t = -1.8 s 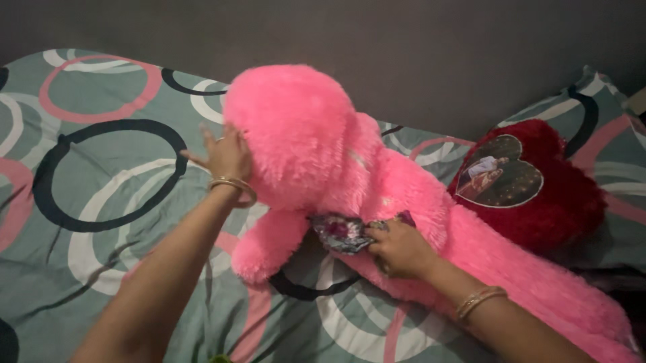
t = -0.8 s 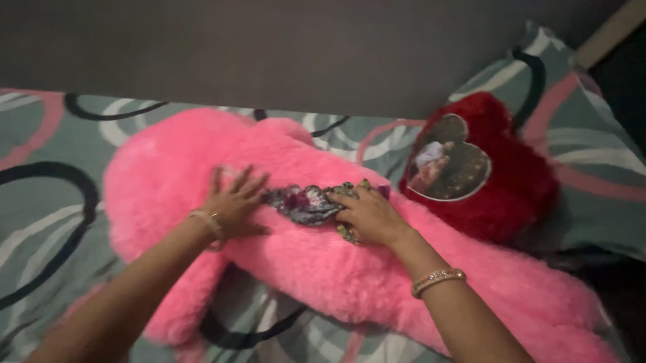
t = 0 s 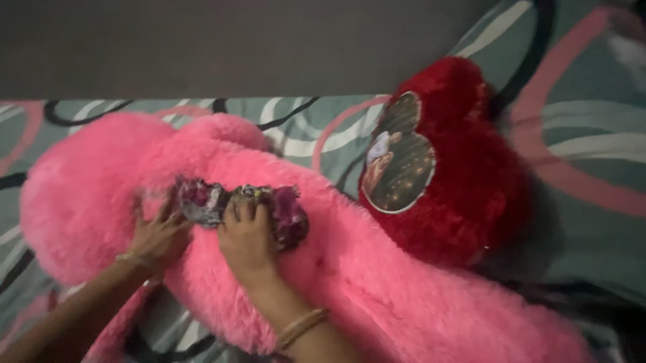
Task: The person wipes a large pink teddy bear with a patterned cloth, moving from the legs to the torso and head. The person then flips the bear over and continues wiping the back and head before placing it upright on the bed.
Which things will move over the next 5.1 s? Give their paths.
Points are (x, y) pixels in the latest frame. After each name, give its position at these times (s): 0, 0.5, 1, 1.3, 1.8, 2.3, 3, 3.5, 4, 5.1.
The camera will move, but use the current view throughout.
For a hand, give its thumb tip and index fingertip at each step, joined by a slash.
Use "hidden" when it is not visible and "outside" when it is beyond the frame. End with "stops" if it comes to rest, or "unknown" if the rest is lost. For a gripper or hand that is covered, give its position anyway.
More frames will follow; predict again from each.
large pink teddy bear: (262, 247) (251, 256) (232, 268) (186, 283) (186, 283) (170, 271) (218, 236) (191, 265) (191, 307) (380, 334)
grey and purple patterned cloth: (242, 207) (238, 218) (192, 233) (33, 292) outside outside (7, 308) stops
left hand: (190, 239)/(195, 220) (183, 250)/(198, 219) (144, 278)/(135, 231) (34, 329)/(7, 292) outside outside (31, 313)/outside outside outside unknown
right hand: (221, 228)/(230, 213) (219, 236)/(225, 226) (147, 257)/(161, 245) outside outside (13, 310)/outside (63, 249)/(56, 224) outside outside unknown

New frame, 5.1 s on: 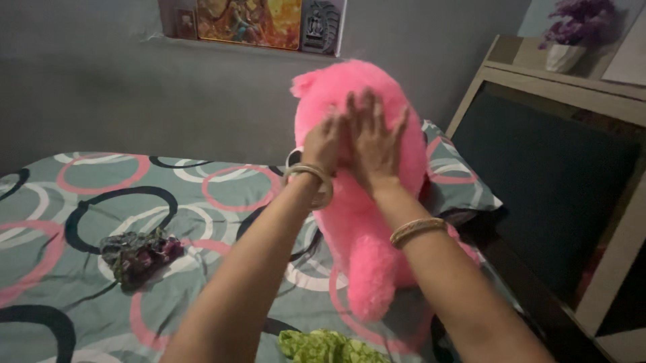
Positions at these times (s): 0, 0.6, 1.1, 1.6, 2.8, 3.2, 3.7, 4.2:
large pink teddy bear: (368, 217) (388, 218) (381, 199) (370, 121) (461, 307) (465, 340) stops
left hand: (334, 123)/(337, 124) (397, 122)/(370, 94) (378, 185)/(326, 133) (375, 97)/(369, 61) (436, 317)/(426, 259) outside/(431, 305) (441, 361)/(420, 291) (365, 330)/(368, 304)
right hand: (335, 157)/(354, 98) (408, 115)/(408, 117) (409, 6)/(404, 15) outside (574, 181)/(580, 176) (612, 259)/(619, 252) (517, 274)/(534, 238) (541, 273)/(542, 264)

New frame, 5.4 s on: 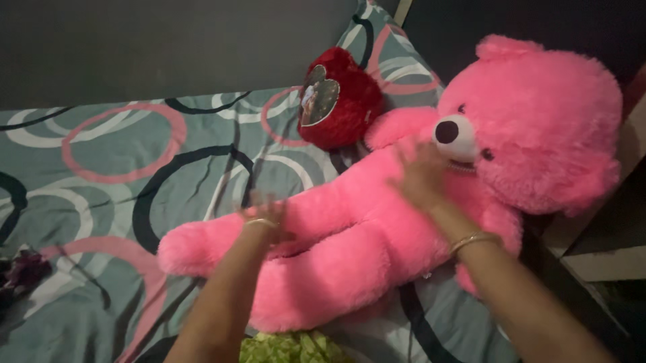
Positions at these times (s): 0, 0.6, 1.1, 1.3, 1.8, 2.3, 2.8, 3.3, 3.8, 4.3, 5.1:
large pink teddy bear: (404, 207) (392, 196) (395, 200) (392, 199) outside stops
left hand: (299, 242)/(287, 200) (229, 233)/(234, 214) (198, 234)/(186, 209) (200, 231)/(178, 202) (202, 144)/(175, 100) (200, 89)/(176, 35) (227, 21)/outside outside outside unknown
right hand: (386, 184)/(396, 149) (291, 281)/(273, 259) (261, 242)/(242, 226) (264, 237)/(251, 219) (226, 113)/(226, 92) (226, 23)/outside outside outside outside unknown

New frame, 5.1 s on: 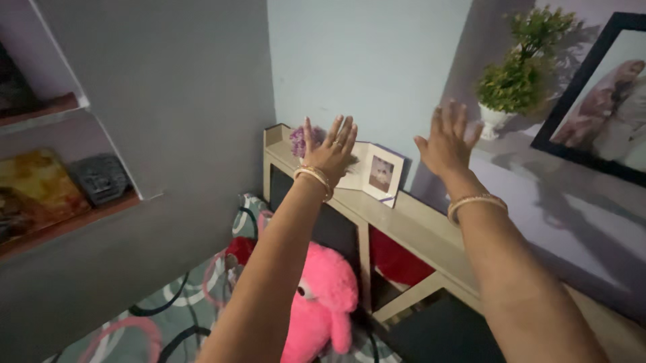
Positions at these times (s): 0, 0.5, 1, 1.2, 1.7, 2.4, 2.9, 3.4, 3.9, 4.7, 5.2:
green artificial plant in white pot: (517, 79) (517, 79) (517, 79) (520, 65) (520, 69) (510, 75) (507, 79) (514, 77) (513, 78) (459, 77) (318, 69)
left hand: (347, 170)/(354, 126) (411, 157)/(421, 113) (445, 151)/(454, 109) (443, 155)/(453, 113) (431, 157)/(441, 116) (392, 171)/(397, 132) (411, 175)/(419, 133) (419, 179)/(428, 138) (416, 185)/(421, 145) (370, 181)/(367, 144) (290, 169)/(275, 132)
right hand: (416, 139)/(438, 109) (464, 136)/(497, 106) (470, 137)/(515, 104) (473, 127)/(528, 98) (474, 121)/(534, 96) (484, 125)/(518, 107) (474, 131)/(519, 111) (481, 125)/(526, 112) (484, 128)/(522, 115) (432, 128)/(464, 115) (311, 123)/(334, 104)

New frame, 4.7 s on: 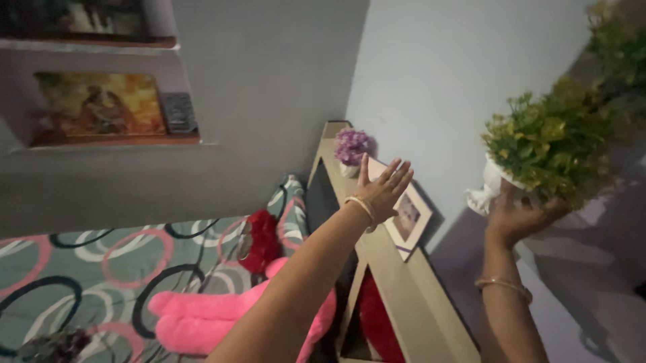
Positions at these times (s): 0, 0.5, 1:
green artificial plant in white pot: (560, 131) (363, 77) (189, 85)
left hand: (398, 213)/(410, 171) (313, 172)/(311, 128) (193, 173)/(184, 136)
right hand: (503, 179)/(556, 179) (343, 132)/(378, 118) (195, 144)/(226, 115)

